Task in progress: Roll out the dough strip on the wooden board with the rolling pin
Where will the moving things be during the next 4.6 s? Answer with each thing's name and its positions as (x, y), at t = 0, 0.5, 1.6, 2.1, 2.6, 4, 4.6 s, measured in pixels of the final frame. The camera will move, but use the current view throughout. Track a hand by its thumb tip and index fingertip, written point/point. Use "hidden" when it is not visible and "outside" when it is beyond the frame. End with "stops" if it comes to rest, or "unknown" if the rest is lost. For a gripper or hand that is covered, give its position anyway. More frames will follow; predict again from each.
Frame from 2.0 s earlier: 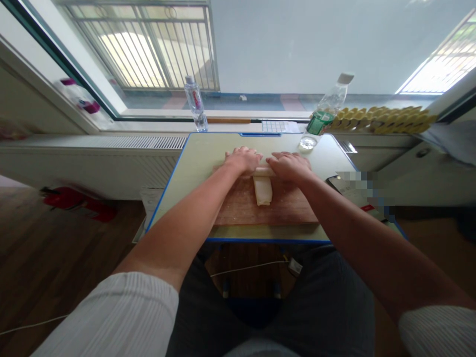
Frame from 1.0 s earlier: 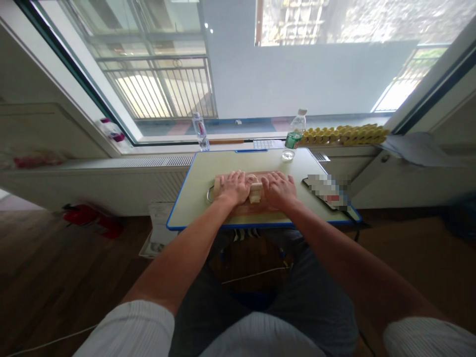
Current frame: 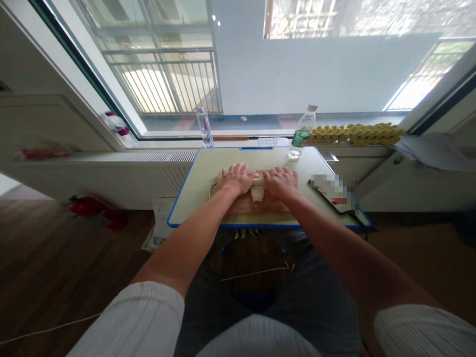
left hand: (254, 172)/(248, 167) (252, 170)/(248, 169) (249, 180)/(246, 177) (244, 172)/(243, 168) (245, 175)/(244, 170) (239, 170)/(235, 175) (244, 172)/(239, 170)

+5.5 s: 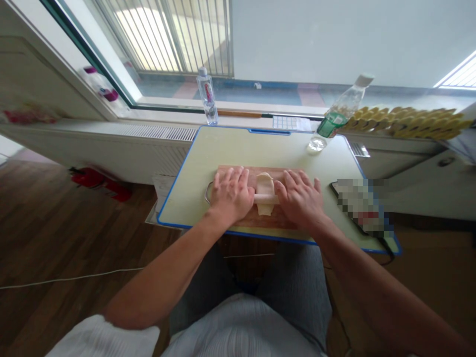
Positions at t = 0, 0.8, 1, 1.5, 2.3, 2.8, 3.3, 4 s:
wooden rolling pin: (264, 198) (265, 193) (265, 190) (264, 182) (266, 199) (265, 183) (265, 177) (266, 173)
left hand: (249, 186)/(249, 170) (253, 175)/(253, 165) (253, 172)/(253, 164) (252, 164)/(251, 163) (254, 187)/(252, 173) (253, 164)/(250, 165) (254, 153)/(249, 160) (252, 145)/(249, 150)
right hand: (278, 182)/(281, 173) (275, 177)/(277, 167) (274, 174)/(274, 164) (274, 163)/(275, 158) (278, 187)/(283, 177) unknown

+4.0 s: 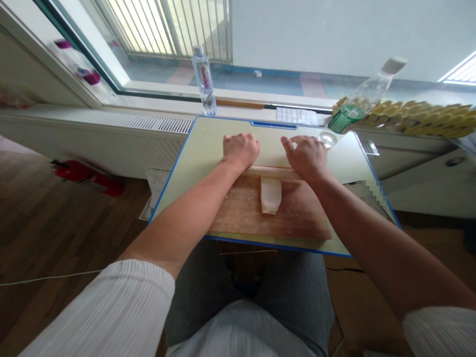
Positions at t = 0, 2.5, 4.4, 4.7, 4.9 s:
left hand: (255, 140)/(251, 146) (256, 151)/(249, 160) (256, 152)/(249, 159) (254, 157)/(251, 159) (254, 161)/(251, 161)

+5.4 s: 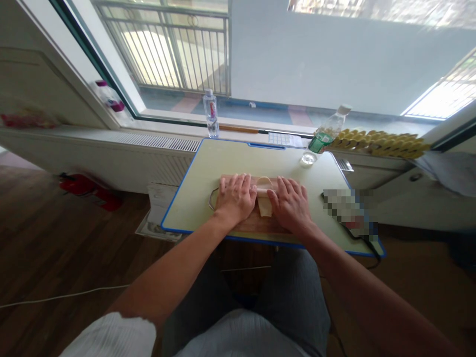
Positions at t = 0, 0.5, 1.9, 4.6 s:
wooden rolling pin: (262, 191) (261, 181) (262, 182) (258, 188)
left hand: (255, 186)/(252, 175) (254, 170)/(251, 172) (258, 173)/(253, 171) (256, 175)/(247, 173)
right hand: (271, 189)/(277, 177) (266, 171)/(269, 174) (267, 174)/(272, 171) (270, 173)/(272, 169)

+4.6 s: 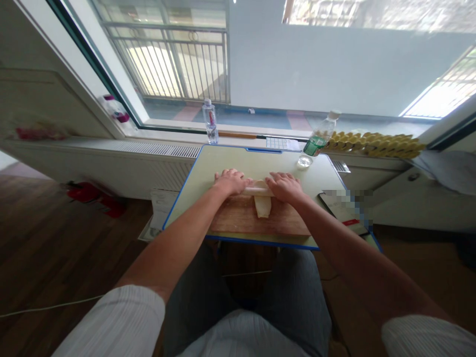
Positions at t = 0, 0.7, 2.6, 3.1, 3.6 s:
left hand: (253, 179)/(245, 177) (250, 181)/(245, 175) (247, 170)/(242, 175) (249, 175)/(248, 169) (252, 181)/(249, 176)

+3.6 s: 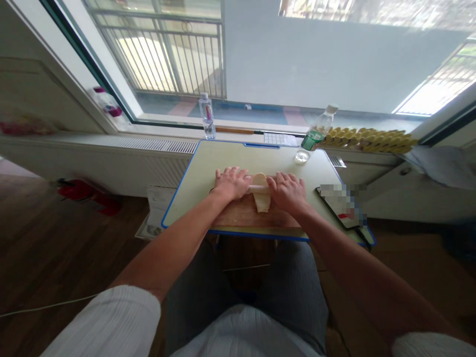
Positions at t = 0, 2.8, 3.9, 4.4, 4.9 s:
wooden rolling pin: (258, 188) (256, 182) (254, 177) (256, 184) (255, 176)
left hand: (251, 176)/(247, 171) (246, 169)/(244, 171) (244, 160)/(243, 162) (248, 174)/(247, 173) (247, 161)/(245, 161)
right hand: (269, 179)/(274, 179) (268, 171)/(273, 166) (260, 161)/(263, 163) (265, 175)/(269, 169) unknown

